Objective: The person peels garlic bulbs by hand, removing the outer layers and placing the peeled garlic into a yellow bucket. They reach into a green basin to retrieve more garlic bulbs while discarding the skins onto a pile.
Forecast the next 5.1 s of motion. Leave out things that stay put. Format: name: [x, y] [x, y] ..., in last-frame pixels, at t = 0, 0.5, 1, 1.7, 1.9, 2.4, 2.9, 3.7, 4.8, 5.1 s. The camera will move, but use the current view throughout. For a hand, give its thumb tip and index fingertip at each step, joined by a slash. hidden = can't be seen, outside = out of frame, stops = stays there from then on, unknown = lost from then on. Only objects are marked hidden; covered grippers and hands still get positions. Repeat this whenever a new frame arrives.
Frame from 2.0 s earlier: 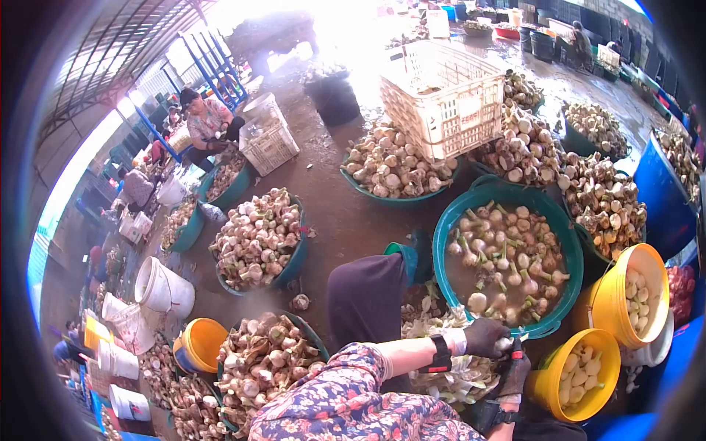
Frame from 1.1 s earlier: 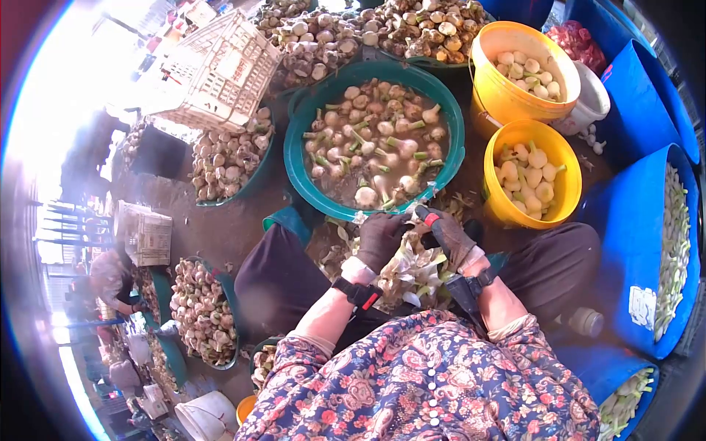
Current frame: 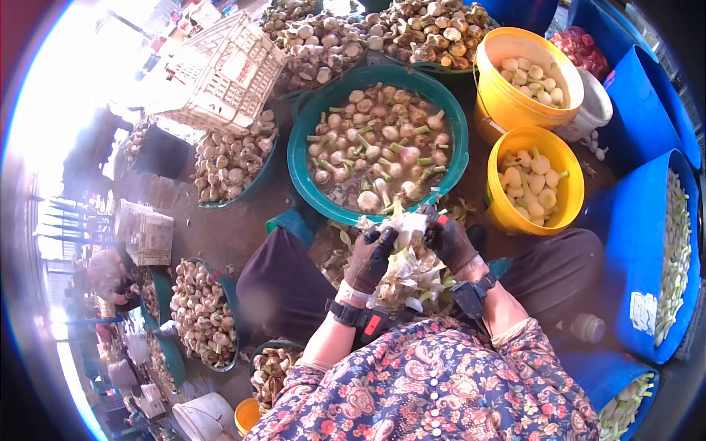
garlic bulb: [411, 225] [419, 230] [538, 46] hidden hidden hidden hidden hidden hidden hidden
garlic bulb: hidden hidden hidden [403, 222] [409, 214] [417, 231] [425, 211] [536, 170] [560, 188] [560, 188]
left hand: [392, 229]/[396, 232] [381, 225]/[365, 210] [389, 202]/[377, 196] [419, 237]/[409, 209] [407, 228]/[411, 207] [407, 230]/[403, 221] [396, 238]/[402, 235] [392, 190]/[369, 188] [398, 200]/[380, 190] [426, 184]/[410, 178]
right hand: [431, 217]/[426, 226] [433, 211]/[429, 225] [495, 153]/[466, 164] [430, 206]/[426, 227] [441, 197]/[423, 209] [415, 242]/[415, 219] [442, 200]/[438, 197] [521, 166]/[479, 153] [465, 192]/[442, 208] [452, 193]/[433, 211]

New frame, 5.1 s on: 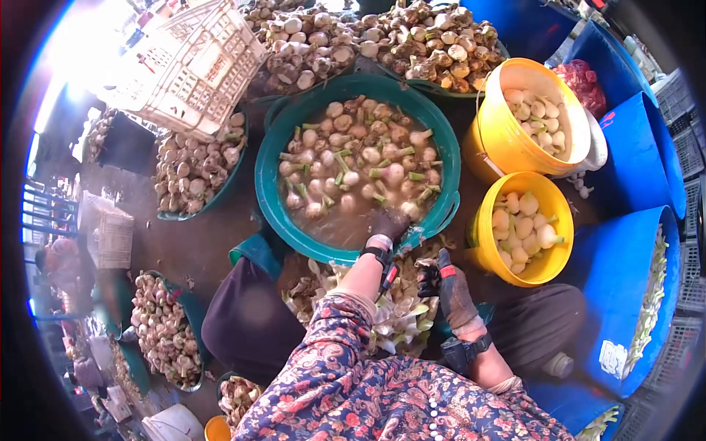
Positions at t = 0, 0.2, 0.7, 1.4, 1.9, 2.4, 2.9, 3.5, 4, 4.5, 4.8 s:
garlic bulb: [409, 211] [399, 227] [400, 273] [407, 290] [406, 284] [440, 255] [432, 252] [434, 254] [430, 253] [472, 243] [555, 229]
left hand: [410, 220]/[391, 210] [410, 226]/[403, 221] [409, 290]/[401, 260] [399, 283]/[403, 280] [379, 288]/[385, 276] [375, 309]/[348, 297] [394, 298]/[368, 303] [377, 308]/[358, 305] [424, 263]/[413, 266] [405, 266]/[393, 259] [374, 241]/[374, 222]
right hand: [446, 251]/[421, 264] [446, 248]/[430, 260] [430, 269]/[420, 284] [421, 281]/[414, 280] [432, 267]/[423, 270] [465, 239]/[451, 250] [459, 243]/[442, 253] [459, 246]/[440, 258] [451, 244]/[440, 256] [504, 244]/[478, 232] [468, 235]/[434, 243]

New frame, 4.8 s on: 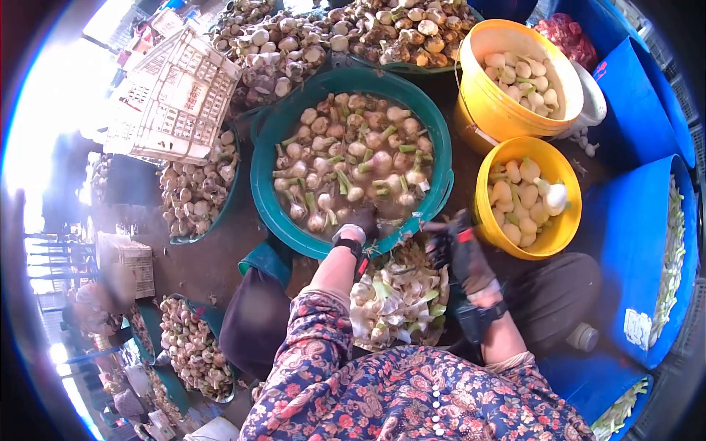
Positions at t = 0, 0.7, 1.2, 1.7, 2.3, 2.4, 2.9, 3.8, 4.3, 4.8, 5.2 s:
garlic bulb: hidden [400, 260] [420, 273] [388, 269] [429, 258] [437, 253] [421, 241] hidden hidden hidden hidden
left hand: [377, 233]/[375, 213] [416, 277]/[401, 250] [408, 276]/[388, 246] [381, 269]/[383, 263] [328, 339]/[333, 334] [314, 329]/[328, 325] [404, 252]/[406, 248] [407, 284]/[406, 248] [417, 291]/[400, 256] [383, 285]/[382, 266] [402, 312]/[403, 304]
right hand: [462, 216]/[430, 229] [420, 254]/[419, 262] [420, 256]/[413, 262] [410, 288]/[399, 270] [446, 234]/[431, 231] [449, 235]/[434, 230] [448, 228]/[435, 230] [408, 256]/[410, 260] [417, 274]/[405, 269] [408, 291]/[397, 270] [430, 254]/[427, 260]

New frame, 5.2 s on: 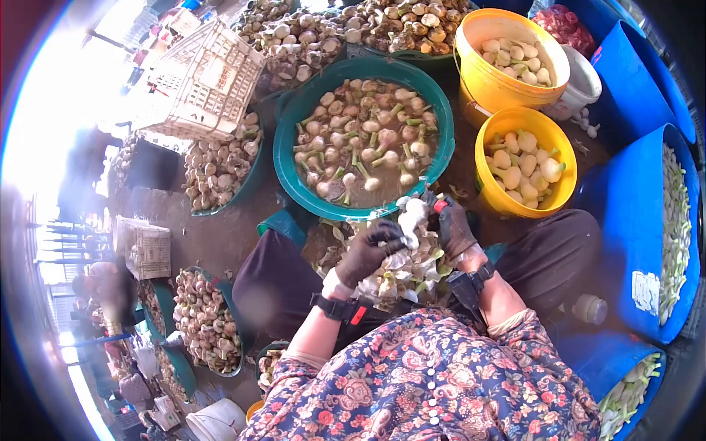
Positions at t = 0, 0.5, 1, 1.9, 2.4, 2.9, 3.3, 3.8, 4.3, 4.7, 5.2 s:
garlic bulb: [414, 213] [428, 187] hidden hidden hidden hidden hidden hidden hidden hidden hidden
garlic bulb: [372, 183] [372, 183] [399, 190] [416, 230] [398, 228] [397, 231] [435, 203] [429, 208] [482, 112] hidden hidden
left hand: [403, 247]/[404, 241] [378, 189]/[365, 193] [418, 209]/[406, 189] [410, 241]/[412, 215] [383, 218]/[395, 215] [380, 225]/[382, 217] [368, 259]/[378, 258] [392, 228]/[401, 239] [385, 188]/[373, 171] [419, 205]/[409, 186] [424, 224]/[411, 193]
right hand: [429, 198]/[427, 204] [455, 167]/[447, 171] [411, 189]/[418, 190] [416, 206]/[413, 227] [413, 219]/[399, 213] [406, 222]/[403, 216] [444, 190]/[432, 194] [429, 200]/[417, 203] [501, 144]/[468, 139] [419, 183]/[423, 194] [434, 189]/[419, 203]

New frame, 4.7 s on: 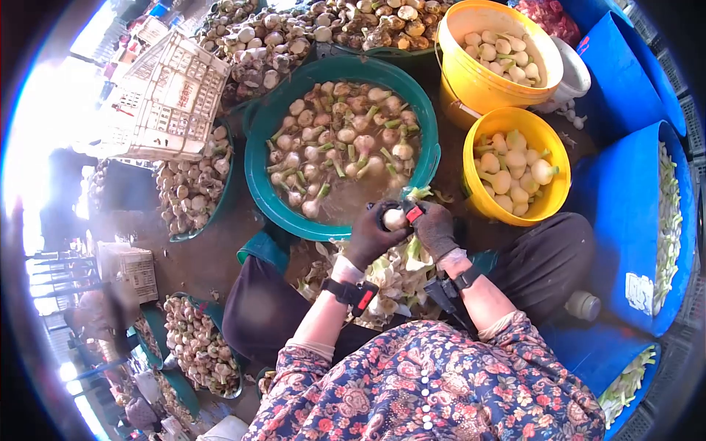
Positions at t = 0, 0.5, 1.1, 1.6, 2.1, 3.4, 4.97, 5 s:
garlic bulb: [395, 218] [401, 229] [405, 240] [390, 245] [384, 241] [426, 205] hidden hidden
left hand: [408, 227]/[395, 205] [415, 252]/[398, 217] [392, 245]/[396, 242] [393, 249]/[391, 242] [360, 241]/[366, 232] [382, 230]/[373, 222] [401, 252]/[398, 235] [401, 250]/[398, 235]
right hand: [406, 203]/[411, 212] [424, 213]/[407, 227] [409, 238]/[397, 231] [398, 245]/[396, 243] [397, 260]/[388, 241] [453, 179]/[436, 188] [406, 235]/[404, 240] [403, 241]/[402, 238]

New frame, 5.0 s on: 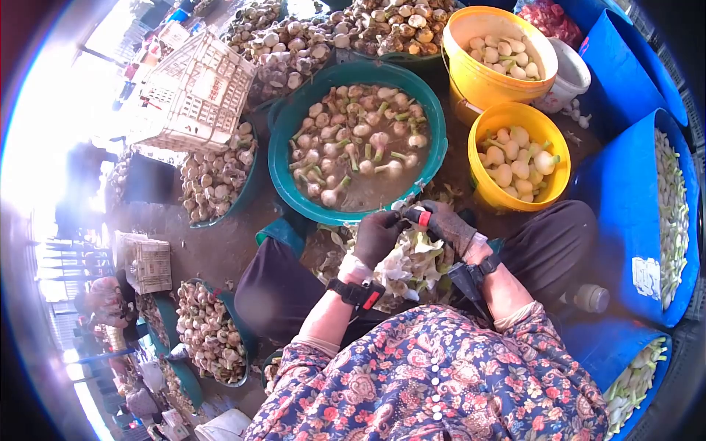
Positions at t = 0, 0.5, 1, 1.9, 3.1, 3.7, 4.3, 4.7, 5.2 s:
garlic bulb: [405, 218] [417, 210] [415, 214] [488, 99] hidden hidden hidden hidden hidden
garlic bulb: [394, 168] [394, 168] [394, 168] [394, 168] [418, 211] [396, 213] [411, 219] [438, 198] [533, 147]
left hand: [407, 225]/[405, 213] [407, 230]/[414, 228] [400, 213]/[402, 210] [398, 181]/[395, 176] [419, 221]/[401, 191] [383, 210]/[388, 210] [403, 234]/[396, 214] [382, 254]/[383, 255] [385, 169]/[376, 179]
right hand: [409, 214]/[408, 214] [426, 199]/[415, 193] [413, 213]/[404, 205] [505, 120]/[472, 115] [412, 216]/[409, 206] [408, 229]/[401, 209] [418, 203]/[415, 200] [443, 183]/[431, 193] [490, 155]/[445, 160]

